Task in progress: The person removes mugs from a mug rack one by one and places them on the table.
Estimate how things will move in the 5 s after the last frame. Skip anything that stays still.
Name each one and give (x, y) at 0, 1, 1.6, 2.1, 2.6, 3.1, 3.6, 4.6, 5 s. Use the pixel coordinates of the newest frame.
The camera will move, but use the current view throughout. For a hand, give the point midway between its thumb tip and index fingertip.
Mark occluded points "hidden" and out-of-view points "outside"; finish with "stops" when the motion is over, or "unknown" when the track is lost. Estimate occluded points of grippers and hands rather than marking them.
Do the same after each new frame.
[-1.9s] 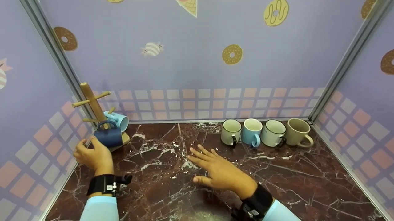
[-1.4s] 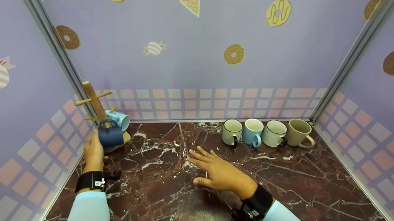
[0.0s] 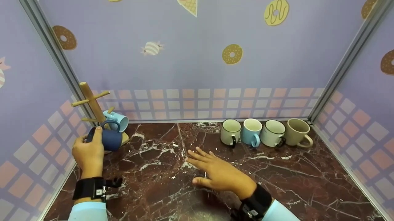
dark blue mug: (108, 139) (170, 137) (185, 149) (187, 152) (188, 147) (203, 136) (208, 133) stops
left hand: (93, 129) (169, 126) (187, 141) (190, 144) (183, 135) (186, 141) (191, 149) (193, 152) (191, 149)
right hand: (186, 167) (194, 153) (197, 154) (196, 161) (198, 154) (205, 144) (208, 142) (209, 141) (212, 140)

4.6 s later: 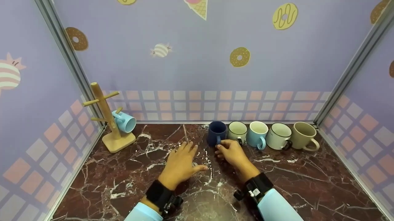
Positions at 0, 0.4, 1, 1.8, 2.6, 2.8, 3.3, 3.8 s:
left hand: (200, 154) (198, 150) (183, 139) (158, 128) (124, 106) (110, 95) (98, 80) (99, 82)
right hand: (215, 143) (218, 142) (214, 143) (198, 156) (192, 162) (191, 164) (189, 166) (189, 167)

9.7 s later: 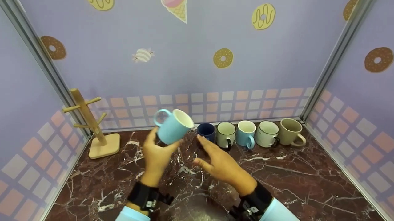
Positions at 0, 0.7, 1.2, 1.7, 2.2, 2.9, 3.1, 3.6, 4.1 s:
light blue mug with white inside: (174, 126) (195, 140) (205, 137) (202, 143) (197, 152) (192, 144) (183, 134) stops
left hand: (171, 131) (190, 144) (199, 144) (179, 133) (181, 148) (178, 146) (174, 139) (176, 134) (178, 135)
right hand: (193, 144) (197, 140) (205, 135) (201, 141) (196, 148) (198, 144) (198, 145) (188, 159) (187, 166)

